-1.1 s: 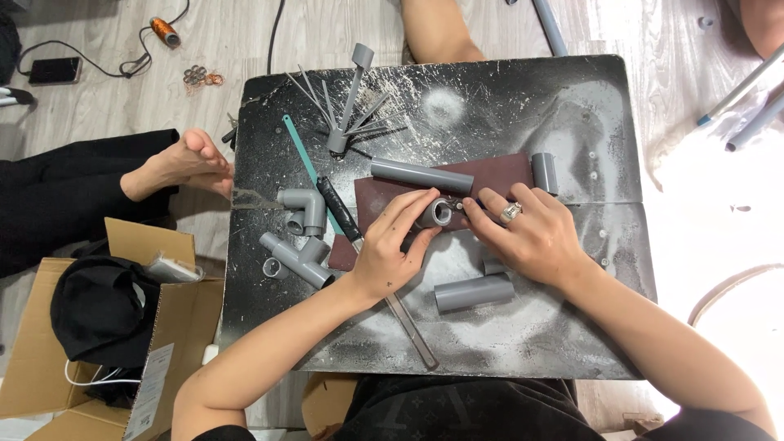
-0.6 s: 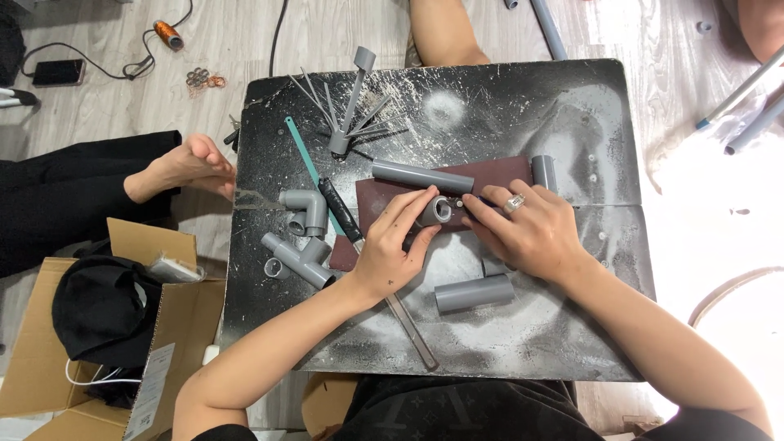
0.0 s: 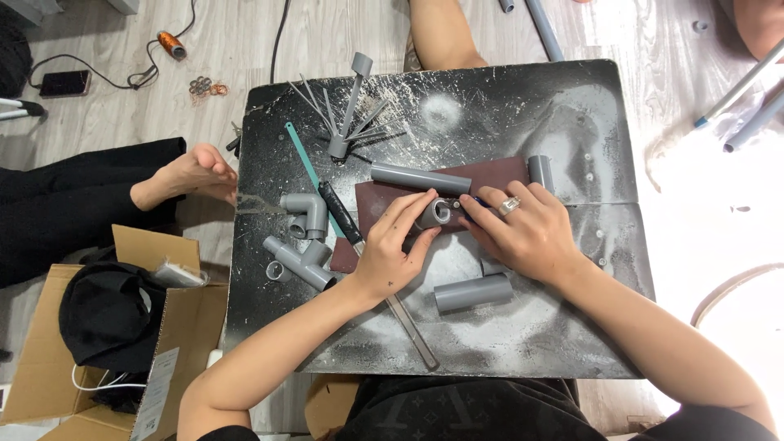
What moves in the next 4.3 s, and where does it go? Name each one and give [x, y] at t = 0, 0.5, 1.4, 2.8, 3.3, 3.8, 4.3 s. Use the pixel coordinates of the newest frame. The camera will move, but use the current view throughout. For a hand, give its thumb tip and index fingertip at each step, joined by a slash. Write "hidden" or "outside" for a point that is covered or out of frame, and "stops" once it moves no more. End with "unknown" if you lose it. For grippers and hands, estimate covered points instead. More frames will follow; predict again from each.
short gray PVC pipe fitting: [437, 213] [437, 213] [434, 212] [410, 209] [413, 211] [423, 208] [435, 215]
left hand: [438, 226]/[437, 190] [440, 224]/[437, 190] [435, 224]/[433, 189] [415, 228]/[409, 190] [418, 230]/[414, 201] [425, 219]/[416, 186] [437, 225]/[433, 196]

